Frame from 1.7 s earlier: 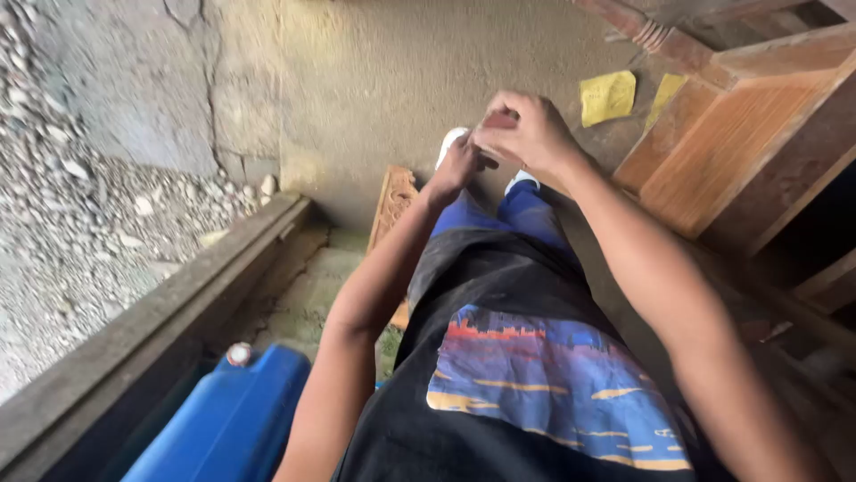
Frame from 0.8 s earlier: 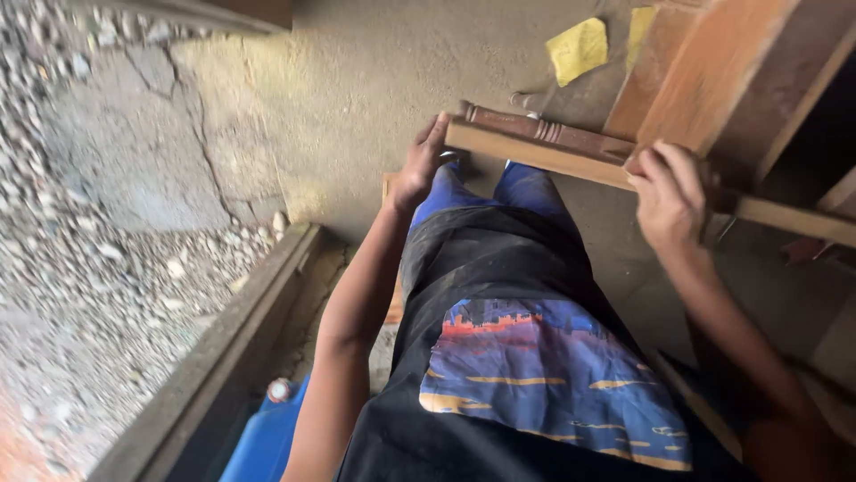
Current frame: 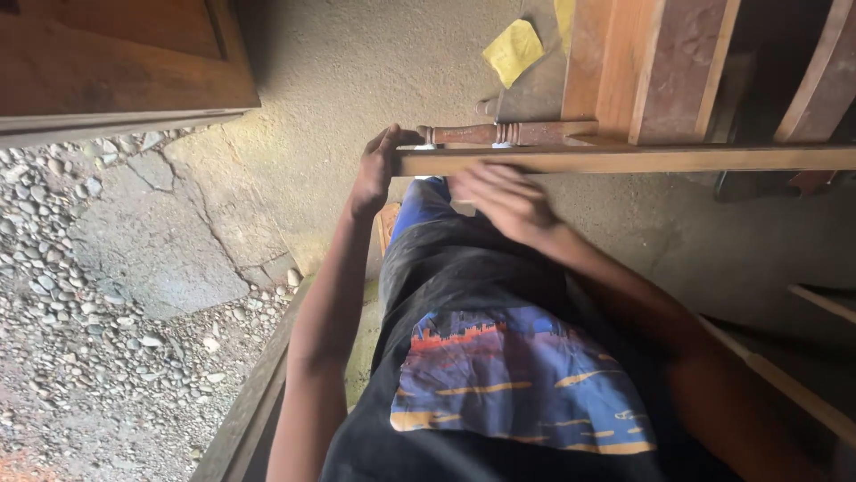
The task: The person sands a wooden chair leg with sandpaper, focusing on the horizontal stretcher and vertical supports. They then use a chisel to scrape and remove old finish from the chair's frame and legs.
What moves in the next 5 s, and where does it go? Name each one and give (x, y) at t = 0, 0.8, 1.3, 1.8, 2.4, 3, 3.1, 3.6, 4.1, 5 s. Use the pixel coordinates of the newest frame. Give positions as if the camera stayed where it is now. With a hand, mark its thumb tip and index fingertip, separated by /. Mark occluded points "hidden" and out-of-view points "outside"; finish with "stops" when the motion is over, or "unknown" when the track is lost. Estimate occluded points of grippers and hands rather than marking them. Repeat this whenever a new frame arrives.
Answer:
wooden chair with turned legs: (662, 83) (642, 82) (606, 81) (595, 85) (620, 90) (625, 84) (616, 84) (614, 76) (605, 78) (629, 94)
reddish folded sandpaper: (464, 191) (475, 183) (462, 172) (458, 164) (409, 155) (405, 153) (476, 158) (498, 152) (528, 151) (406, 160)
left hand: (395, 122)/(420, 132) (389, 135)/(424, 145) (386, 135)/(416, 146) (379, 130)/(414, 144) (388, 129)/(415, 130) (389, 129)/(411, 127) (392, 136)/(411, 129) (389, 132)/(406, 132) stops
right hand: (465, 196)/(456, 189) (474, 183)/(470, 184) (468, 178)/(459, 181) (461, 165)/(462, 158) (408, 160)/(404, 160) (410, 161)/(404, 159) (480, 165)/(476, 164) (502, 155)/(494, 155) (531, 151)/(530, 150) (413, 166)/(406, 167)

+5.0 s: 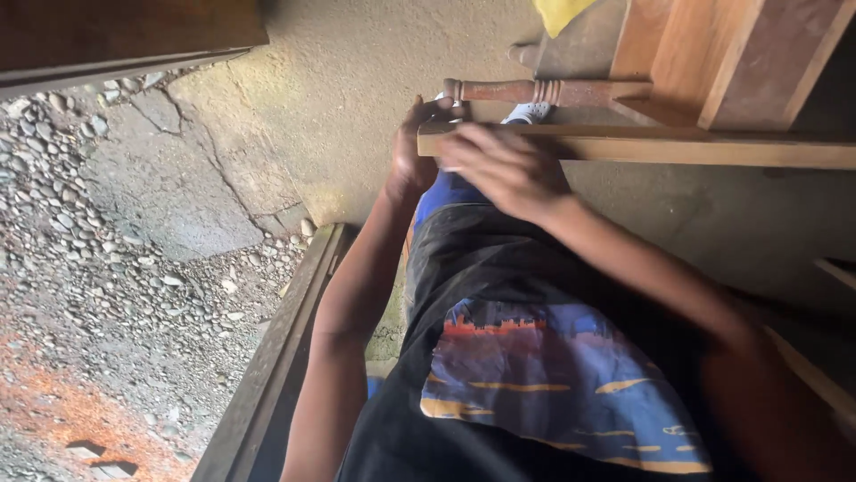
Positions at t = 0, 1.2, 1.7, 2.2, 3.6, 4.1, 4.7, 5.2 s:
wooden chair with turned legs: (722, 74) (786, 22) (777, 43) (765, 48) (776, 50) (762, 45) (749, 39) (710, 26)
reddish folded sandpaper: (449, 154) (846, 117) (588, 116) (568, 125) (502, 121) (498, 119) (585, 118) (525, 120)
left hand: (424, 98)/(453, 101) (559, 168)/(586, 136) (477, 146)/(438, 92) (480, 150)/(434, 94) (471, 148)/(436, 99) (468, 150)/(436, 99) (471, 147)/(432, 92) (462, 153)/(426, 102)
right hand: (457, 161)/(449, 161) outside (591, 126)/(580, 117) (574, 133)/(556, 121) (497, 170)/(498, 124) (498, 168)/(494, 121) (580, 143)/(577, 119) (528, 130)/(518, 123)

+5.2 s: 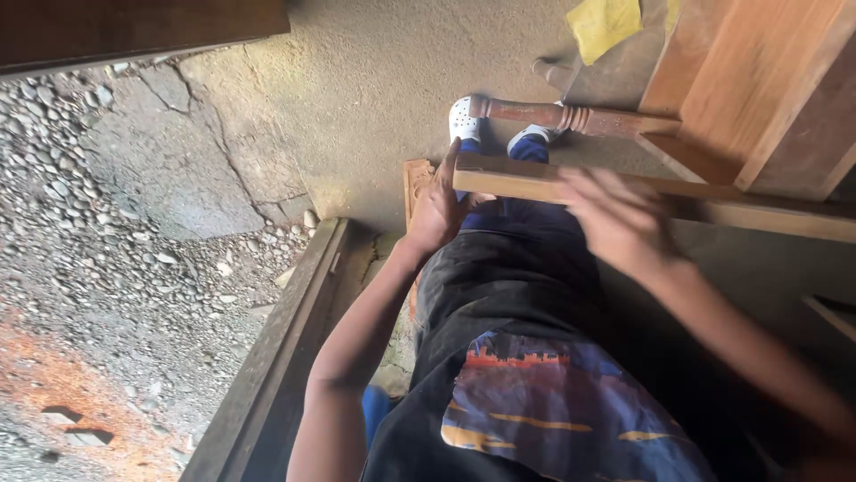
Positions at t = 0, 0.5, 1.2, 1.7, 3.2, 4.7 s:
wooden chair with turned legs: (762, 114) (748, 112) (750, 119) (762, 119) (767, 128) (763, 134)
reddish folded sandpaper: (568, 187) (598, 190) (433, 163) (578, 178) (648, 201) (477, 180)
left hand: (490, 194)/(458, 138) (487, 196)/(457, 137) (480, 191)/(470, 160) (497, 206)/(459, 138) stops
right hand: (570, 198)/(560, 189) (610, 202)/(599, 194) (442, 169)/(424, 160) (593, 182)/(574, 161) (640, 208)/(643, 198) (472, 198)/(464, 190)

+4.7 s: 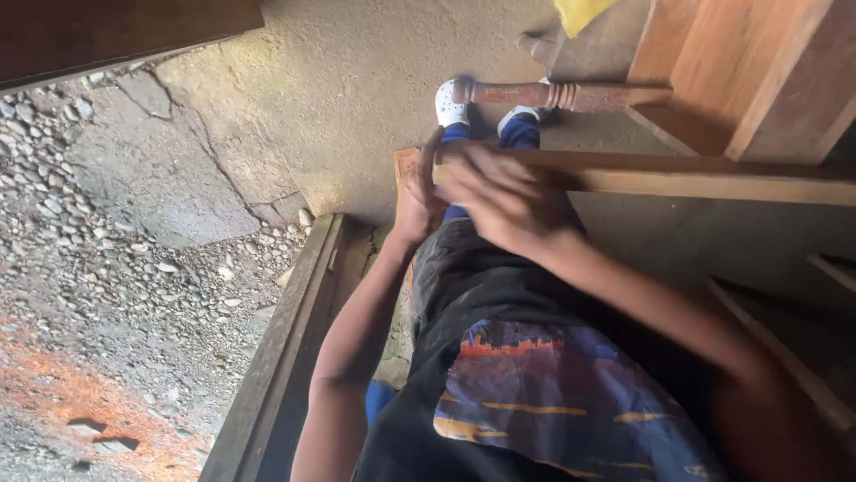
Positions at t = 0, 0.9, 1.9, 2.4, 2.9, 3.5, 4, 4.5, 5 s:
wooden chair with turned legs: (756, 94) (772, 89) (763, 99) (816, 114) (815, 124) outside outside outside outside
reddish folded sandpaper: (452, 171) (576, 169) (479, 178) (556, 189) (504, 202) (772, 237) (726, 199) (849, 177) (838, 179)
left hand: (469, 187)/(438, 129) (483, 190)/(445, 129) (484, 196)/(444, 130) (492, 201)/(451, 135) (489, 203)/(455, 142) (572, 258)/(566, 205) (729, 233)/(751, 197) (843, 209)/outside (847, 222)/(843, 176)
right hand: (448, 191)/(440, 183) (560, 194)/(566, 160) (463, 191)/(472, 172) (556, 200)/(546, 189) (499, 218)/(492, 219) (815, 248)/(793, 260) outside outside outside

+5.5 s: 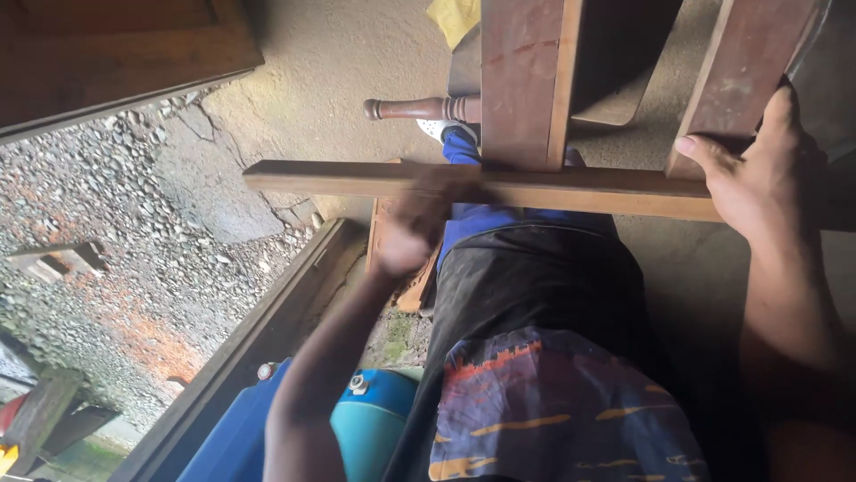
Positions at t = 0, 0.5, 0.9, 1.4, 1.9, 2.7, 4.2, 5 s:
reddish folded sandpaper: (435, 185) (546, 189) (514, 183) (561, 189) (526, 190) (539, 192) (309, 182) (314, 177)
left hand: (440, 216)/(451, 189) (537, 228)/(560, 196) (520, 230)/(529, 192) (578, 226)/(591, 195) (490, 246)/(502, 225) (542, 234)/(562, 200) (320, 215)/(322, 190) (322, 208)/(332, 176)
right hand: (681, 143)/(765, 117) (680, 139)/(766, 109) (682, 138)/(767, 117) (687, 139)/(774, 104) (685, 134)/(769, 104) (686, 135)/(764, 116) (680, 133)/(742, 94) (683, 135)/(748, 90)

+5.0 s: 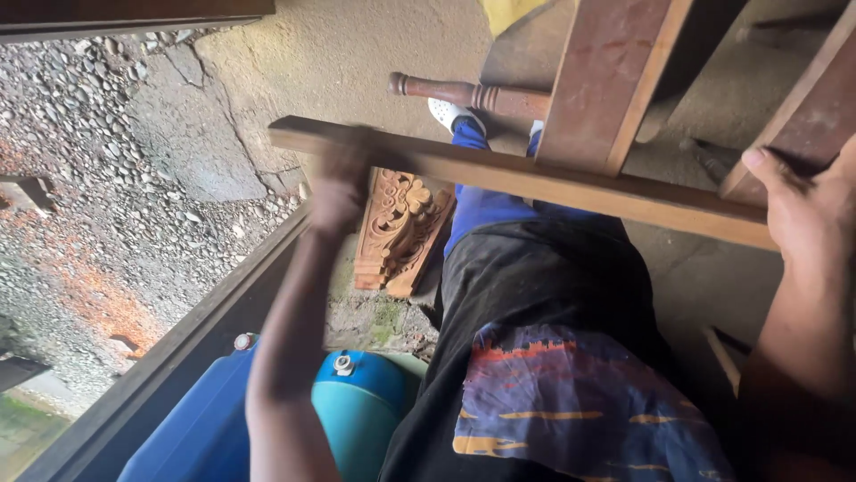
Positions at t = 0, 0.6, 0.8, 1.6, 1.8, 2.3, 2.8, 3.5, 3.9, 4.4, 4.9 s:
wooden chair with turned legs: (613, 94) (602, 100) (605, 102) (669, 73) (614, 54) (612, 50) (612, 35) (604, 57) (604, 61) (604, 63) (588, 66)
reddish folded sandpaper: (350, 138) (385, 145) (425, 156) (699, 228) outside (817, 255) (764, 241) (717, 241) (766, 241) outside (739, 238)
left hand: (351, 174)/(372, 139) (379, 192)/(406, 148) (424, 215)/(444, 153) (591, 205)/(601, 187) (436, 138)/(431, 136) (421, 123)/(397, 157) (423, 118)/(405, 153) (405, 121)/(404, 151) (408, 124)/(407, 149) (408, 121)/(408, 146) (403, 122)/(392, 135)
right hand: (754, 150)/(832, 114) (744, 156)/(832, 130) (752, 150)/(797, 132) (726, 237)/(723, 227) outside (795, 269)/(801, 242) (739, 239)/(735, 229) (724, 240)/(711, 223) (770, 239)/(758, 224) outside (756, 229)/(736, 216)

